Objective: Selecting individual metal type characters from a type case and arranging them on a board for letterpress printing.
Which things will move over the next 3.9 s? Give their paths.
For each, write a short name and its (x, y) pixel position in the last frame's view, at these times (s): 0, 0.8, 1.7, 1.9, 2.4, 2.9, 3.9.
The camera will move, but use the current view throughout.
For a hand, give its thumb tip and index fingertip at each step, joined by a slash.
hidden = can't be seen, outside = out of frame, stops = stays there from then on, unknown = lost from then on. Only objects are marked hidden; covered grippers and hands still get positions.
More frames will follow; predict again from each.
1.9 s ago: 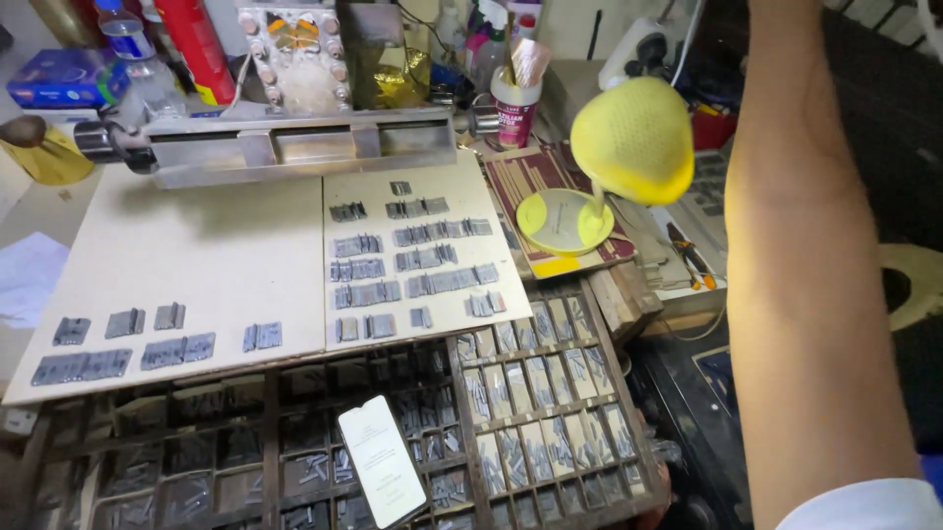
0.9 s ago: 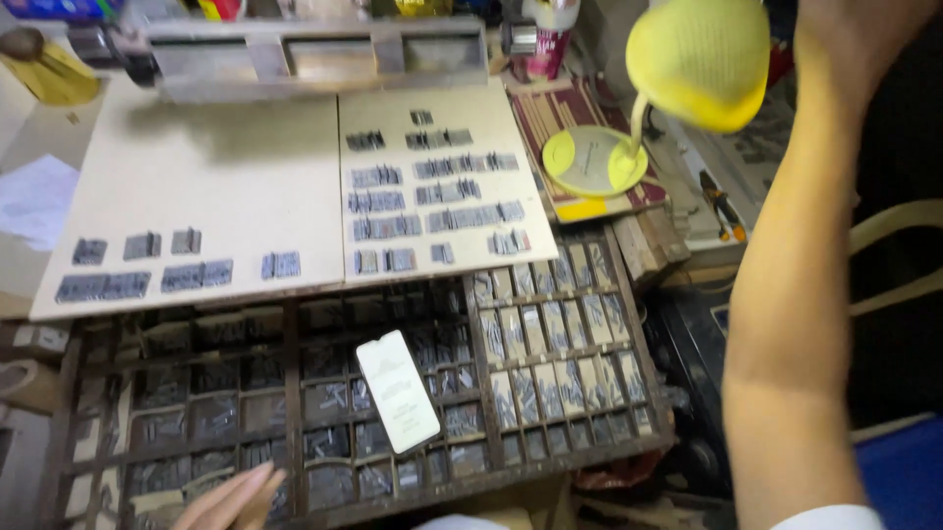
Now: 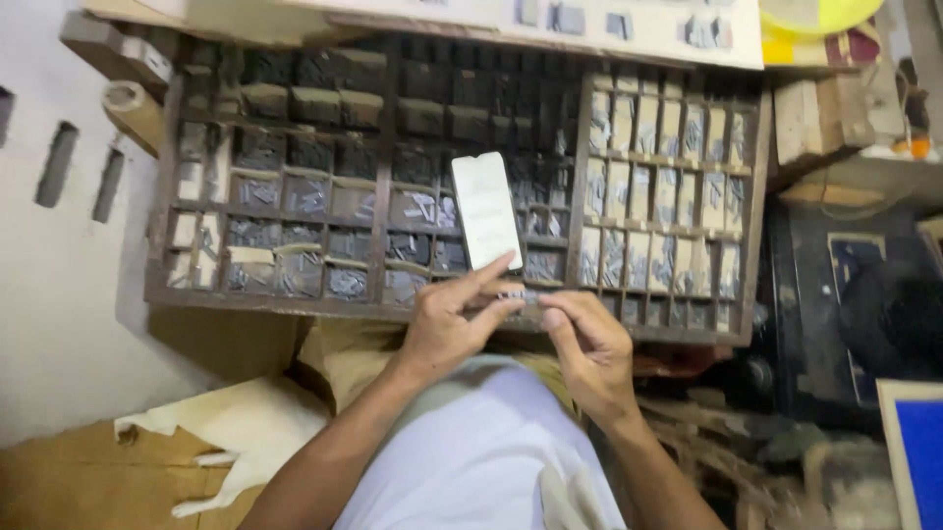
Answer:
short row of metal type: (514, 293) (507, 300) hidden hidden hidden (499, 266) (515, 277)
left hand: (518, 298)/(516, 251) (510, 309)/(516, 277) (525, 309)/(534, 278) (520, 301)/(532, 270) (515, 296)/(526, 268) (502, 276)/(501, 242) (508, 287)/(509, 273)
right hand: (551, 304)/(538, 294) (523, 311)/(512, 294) (529, 307)/(530, 297) (532, 302)/(534, 294) (524, 298)/(526, 290) (515, 280)/(520, 258) (524, 293)/(526, 274)

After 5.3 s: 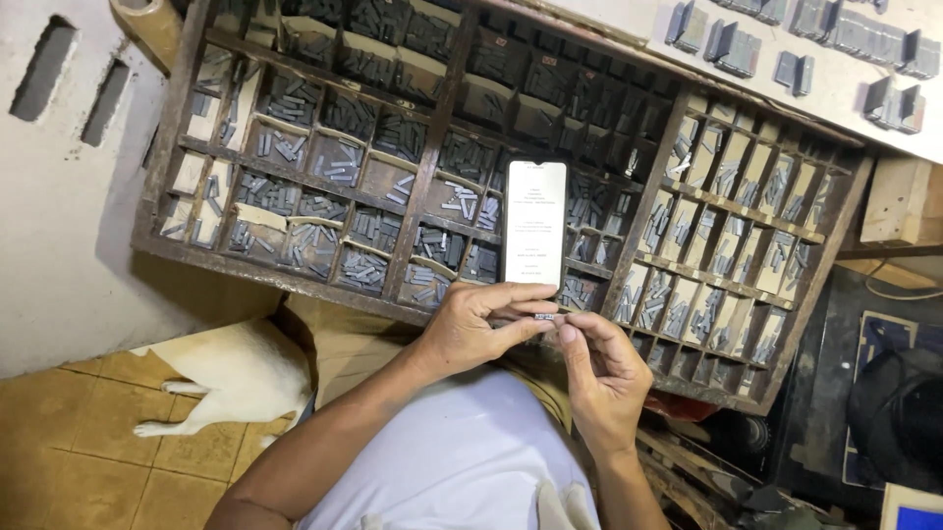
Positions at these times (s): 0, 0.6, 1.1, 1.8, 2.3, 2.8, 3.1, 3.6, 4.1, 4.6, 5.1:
short row of metal type: (545, 317) (545, 319) (548, 323) (550, 270) hidden hidden hidden hidden outside outside hidden
left hand: (547, 326)/(554, 288) (548, 336)/(553, 294) (548, 335)/(556, 299) (537, 304)/(540, 258) (376, 210)/(364, 173) (383, 234)/(371, 200) (385, 235)/(381, 204) (391, 220)/(393, 195) (385, 225)/(391, 201) (535, 320)/(538, 251) (525, 319)/(520, 257)
right hand: (565, 333)/(568, 316) (567, 340)/(571, 322) (565, 343)/(569, 322) (556, 300)/(562, 284) outside outside outside unknown

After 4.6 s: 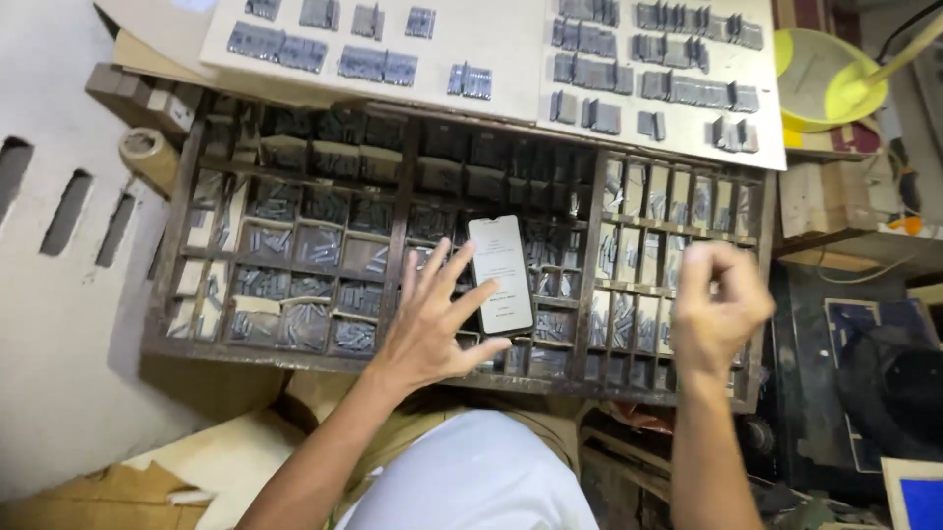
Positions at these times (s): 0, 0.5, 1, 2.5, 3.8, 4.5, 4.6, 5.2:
left hand: (507, 346)/(497, 284) (499, 348)/(484, 292) (488, 347)/(472, 288) (410, 314)/(402, 304) (364, 163)/(340, 174) (376, 167)/(347, 170) (369, 168)/(353, 171) (531, 311)/(536, 300)
right hand: (705, 251)/(686, 264) (631, 333)/(627, 334) (623, 330)/(620, 335) (619, 319)/(618, 323) (619, 323)/(618, 322) (622, 324)/(616, 326) (621, 324)/(615, 326) (567, 344)/(567, 328)

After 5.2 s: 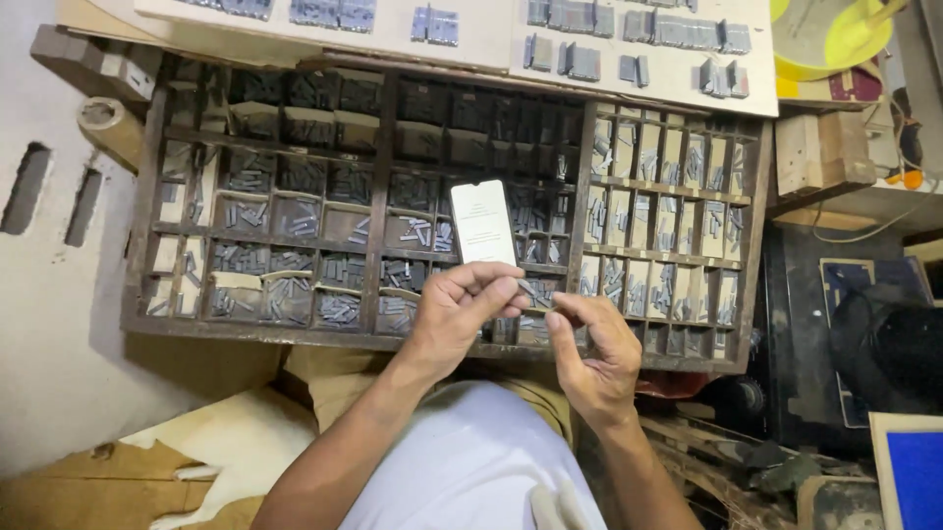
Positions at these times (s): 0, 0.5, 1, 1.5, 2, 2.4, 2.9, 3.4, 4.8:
small bunch of metal type pieces: (533, 293) (544, 301) (473, 329) (457, 336) (515, 335) hidden hidden hidden (530, 323)
left hand: (515, 279)/(521, 269) (537, 302)/(544, 283) (514, 328)/(523, 304) (495, 331)/(501, 308) (548, 327)/(566, 310) (590, 340)/(618, 320) (541, 345)/(565, 331) (479, 325)/(492, 321) (518, 329)/(536, 317)
right hand: (552, 311)/(552, 295) (562, 302)/(553, 299) (739, 243)/(732, 235) (759, 227)/(753, 228) (729, 289)/(731, 270) (657, 332)/(638, 329) (577, 308)/(572, 314) (618, 215)/(624, 205) (566, 328)/(568, 308)

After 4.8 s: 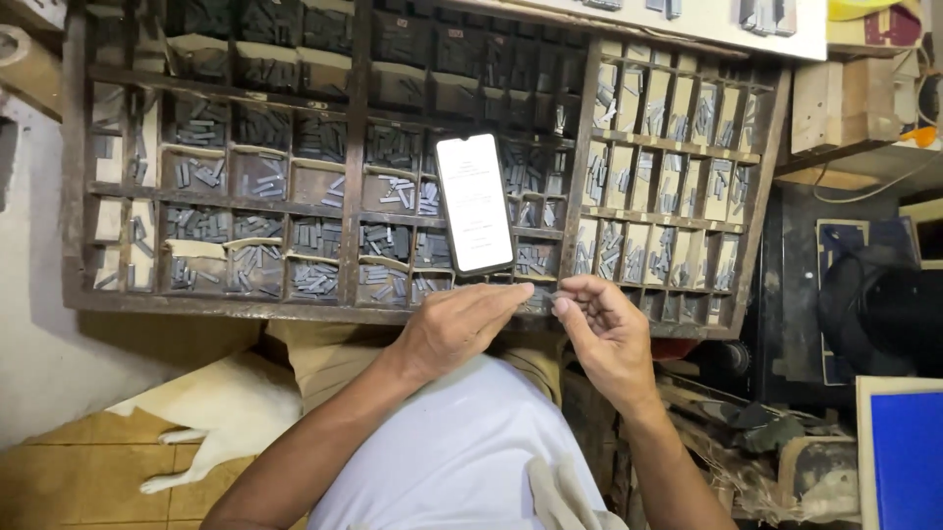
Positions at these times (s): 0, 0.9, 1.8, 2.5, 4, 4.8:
small bunch of metal type pieces: (528, 299) (529, 303) (541, 298) hidden (544, 330) (544, 330)
left hand: (515, 305)/(534, 293) (532, 305)/(545, 281) (534, 298)/(543, 277) (514, 298)/(523, 293) (520, 327)/(523, 325) (536, 329)/(555, 282)
right hand: (564, 301)/(567, 280) (567, 304)/(554, 293) (566, 298)/(539, 295) (584, 297)/(573, 283) (554, 344)/(554, 330) (555, 329)/(552, 323)

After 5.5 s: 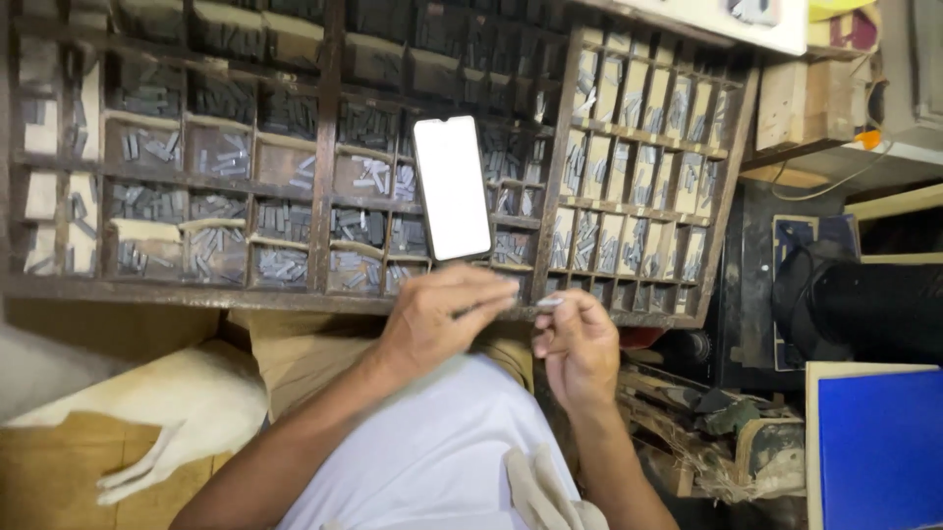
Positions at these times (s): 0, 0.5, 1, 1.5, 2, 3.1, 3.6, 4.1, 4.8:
small bunch of metal type pieces: (513, 294) (513, 304) (500, 291) (487, 279) hidden hidden hidden hidden (582, 306)
left hand: (509, 305)/(520, 291) (507, 313)/(523, 285) (480, 300)/(493, 285) (472, 287)/(486, 285) (482, 278)/(495, 272) (504, 310)/(534, 303) (493, 293)/(511, 292) (503, 300)/(521, 298) (559, 325)/(585, 295)
right hand: (562, 305)/(553, 300) (539, 300)/(523, 290) (620, 87)/(612, 90) (601, 60)/(606, 52) (571, 226)/(563, 214) (588, 294)/(588, 273) (660, 275)/(659, 266) (687, 267)/(696, 251) (578, 322)/(585, 293)

